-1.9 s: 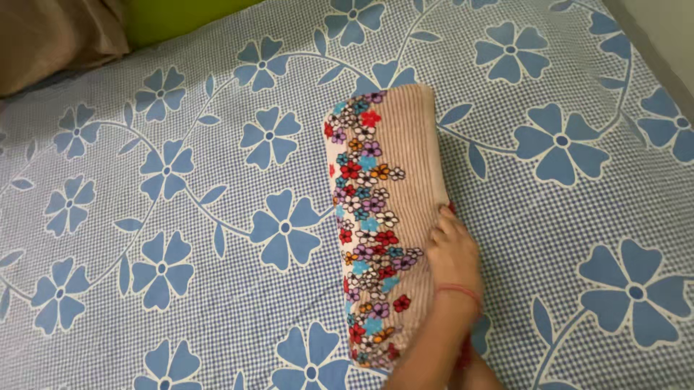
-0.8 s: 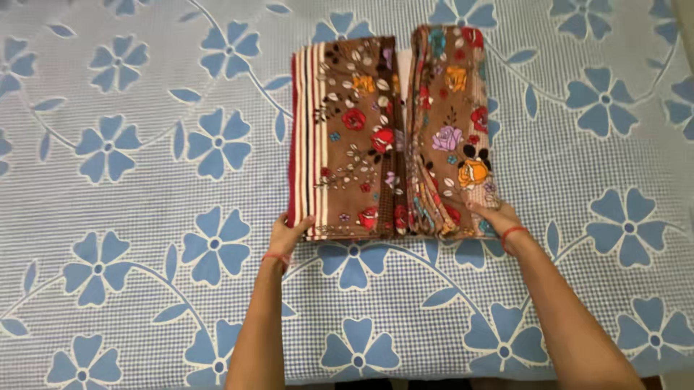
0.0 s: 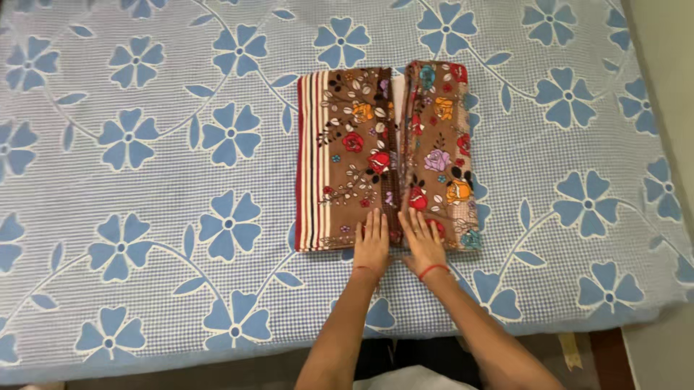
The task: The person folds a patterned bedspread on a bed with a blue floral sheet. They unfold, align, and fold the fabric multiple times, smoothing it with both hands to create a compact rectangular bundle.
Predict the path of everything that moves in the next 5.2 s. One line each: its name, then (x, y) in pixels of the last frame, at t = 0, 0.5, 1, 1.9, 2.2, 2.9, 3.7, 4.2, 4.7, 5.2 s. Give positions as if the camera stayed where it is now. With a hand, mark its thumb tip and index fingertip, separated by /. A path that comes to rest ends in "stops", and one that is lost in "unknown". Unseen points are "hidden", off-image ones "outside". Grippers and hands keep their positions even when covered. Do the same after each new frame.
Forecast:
brown and cream floral bedspread: (387, 160) (379, 156) (335, 170) (343, 161) (333, 167) (369, 169) (381, 170) (362, 164) (322, 150) (313, 143)
left hand: (389, 246)/(380, 212) (356, 228)/(351, 206) (194, 252)/(198, 237) (253, 268)/(254, 268) (255, 265)/(257, 263) (270, 265)/(271, 260) (259, 295)/(263, 292) (204, 281)/(244, 270) (208, 251)/(197, 250) (190, 242)/(174, 240)
right hand: (402, 256)/(405, 212) (413, 249)/(425, 207) (410, 258)/(421, 214) (410, 225)/(414, 202) (466, 199)/(460, 195) (503, 253)/(516, 257) (440, 240)/(451, 219) (343, 244)/(346, 219) (266, 222)/(275, 200) (220, 117)/(202, 105)

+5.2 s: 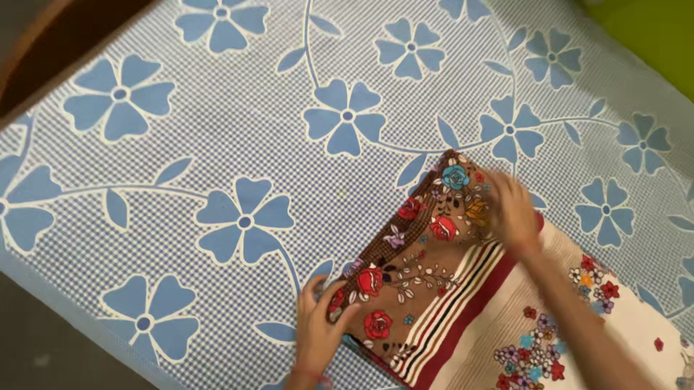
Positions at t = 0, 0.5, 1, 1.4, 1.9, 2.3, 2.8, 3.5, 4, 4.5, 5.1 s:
brown and cream floral bedspread: (548, 314) (543, 287) (521, 308) (538, 316) (545, 327) (550, 334) (555, 333) (564, 329) (568, 332) (576, 336) (528, 323)
left hand: (356, 307)/(338, 283) (360, 291)/(344, 284) (356, 281)/(342, 280) (371, 279)/(355, 268) (374, 298)/(381, 292) (365, 294)/(367, 290) (403, 313)/(403, 292) (423, 272)/(412, 239) (395, 257)/(366, 249) (371, 284)/(352, 269) (364, 307)/(350, 292)
right hand: (490, 202)/(487, 176) (469, 153)/(457, 146) (469, 147)/(472, 154) (430, 355)/(450, 339) (443, 370)/(446, 356) (447, 378)/(443, 360) outside/(500, 378) (490, 381)/(506, 349) (489, 325)/(517, 310) (498, 312)/(543, 298) (478, 168)/(491, 177)

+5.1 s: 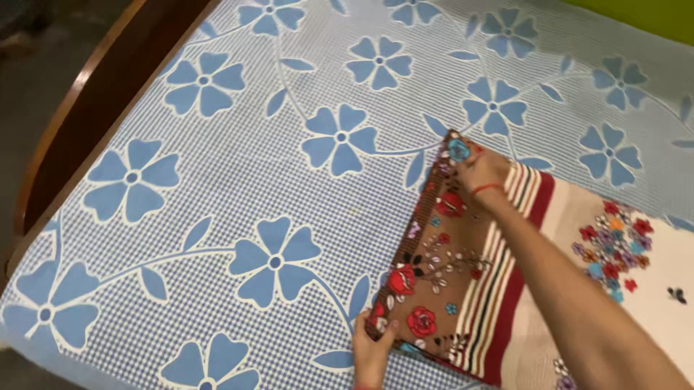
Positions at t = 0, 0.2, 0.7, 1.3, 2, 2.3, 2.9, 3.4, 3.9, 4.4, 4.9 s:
brown and cream floral bedspread: (553, 292) (545, 276) (556, 273) (647, 308) (557, 276) (534, 268) (536, 238) (560, 241) (608, 260) (677, 282) (647, 258)
left hand: (395, 324)/(377, 313) (395, 324)/(380, 313) (394, 317)/(379, 307) outside outside outside outside (516, 384)/(517, 365) (514, 331)/(489, 293) (509, 345)/(475, 313) (560, 335)/(549, 320)
right hand: (457, 163)/(472, 167) (441, 146)/(479, 137) (427, 158)/(466, 126) outside outside outside outside (683, 367)/(691, 359) outside outside outside

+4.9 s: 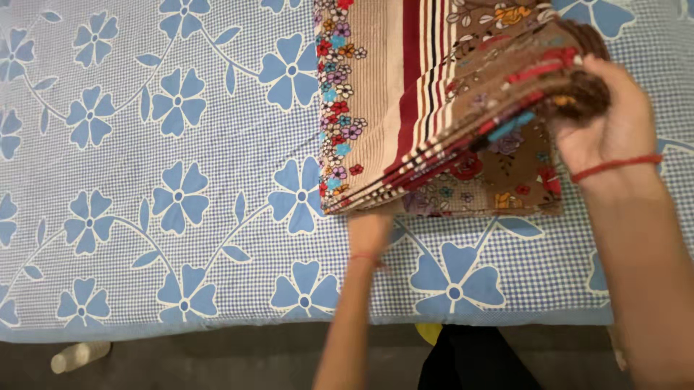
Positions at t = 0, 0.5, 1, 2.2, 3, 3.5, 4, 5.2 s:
brown and cream floral bedspread: (445, 97) (426, 92) (456, 86) (420, 119) (429, 128) (416, 105) (393, 48) (382, 72)
left hand: (389, 208)/(385, 199) (363, 215)/(337, 202) (356, 220)/(359, 198) (365, 149)/(353, 125) (364, 144)/(352, 122) (336, 42)/(314, 15) (381, 8)/outside outside/(293, 6)
right hand: (595, 73)/(588, 68) (541, 169)/(563, 151) (577, 185)/(589, 173) (559, 106)/(561, 108) (575, 43)/(572, 53) outside outside outside

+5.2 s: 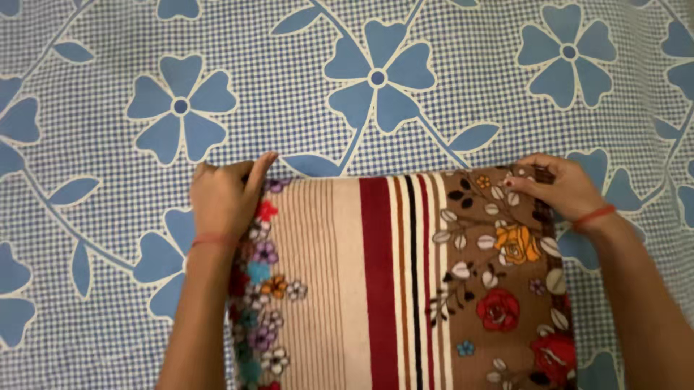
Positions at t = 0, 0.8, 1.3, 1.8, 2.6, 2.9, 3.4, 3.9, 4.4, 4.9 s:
brown and cream floral bedspread: (401, 298) (374, 319) (374, 319) (374, 319) (374, 319) (374, 319) (374, 319) (374, 319) (374, 319) (365, 297)
left hand: (275, 159)/(255, 184) (295, 231)/(274, 198) (309, 234)/(291, 201) (284, 280)/(239, 253) (381, 316)/(359, 281) (312, 341)/(276, 314) (319, 344)/(280, 321) (306, 386)/(287, 356) outside/(266, 365) outside
right hand: (510, 185)/(511, 177) (439, 208)/(449, 170) (417, 220)/(434, 179) (415, 246)/(438, 205) (408, 309)/(435, 275) (433, 314)/(458, 281) (431, 315)/(457, 288) (425, 370)/(445, 336) (444, 380)/(459, 342) (474, 371)/(502, 354)

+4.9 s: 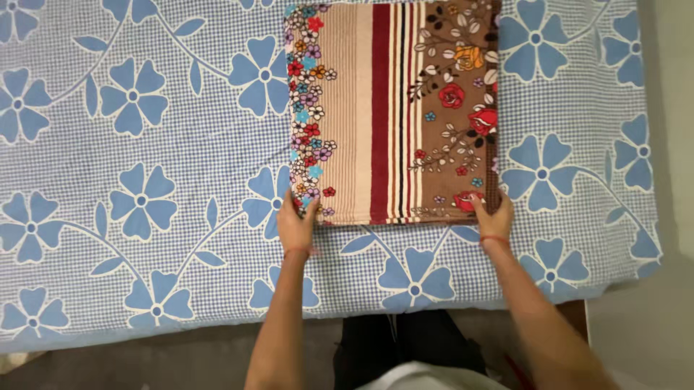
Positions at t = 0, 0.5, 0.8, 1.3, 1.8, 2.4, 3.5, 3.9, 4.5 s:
brown and cream floral bedspread: (393, 114) (390, 103) (397, 106) (433, 128) (540, 207) (601, 283) (608, 232) (519, 129) (504, 110)
left hand: (316, 202)/(294, 192) (287, 211)/(300, 207) (308, 210)/(323, 208) (328, 198)/(339, 189) (362, 235)/(335, 206) (427, 316)/(418, 319) (474, 191)/(478, 146) (445, 38)/outside (404, 59)/(410, 24)
right hand: (470, 197)/(495, 188) (480, 185)/(481, 190) (494, 186)/(506, 189) (526, 184)/(517, 177) outside/(683, 165) outside outside outside outside

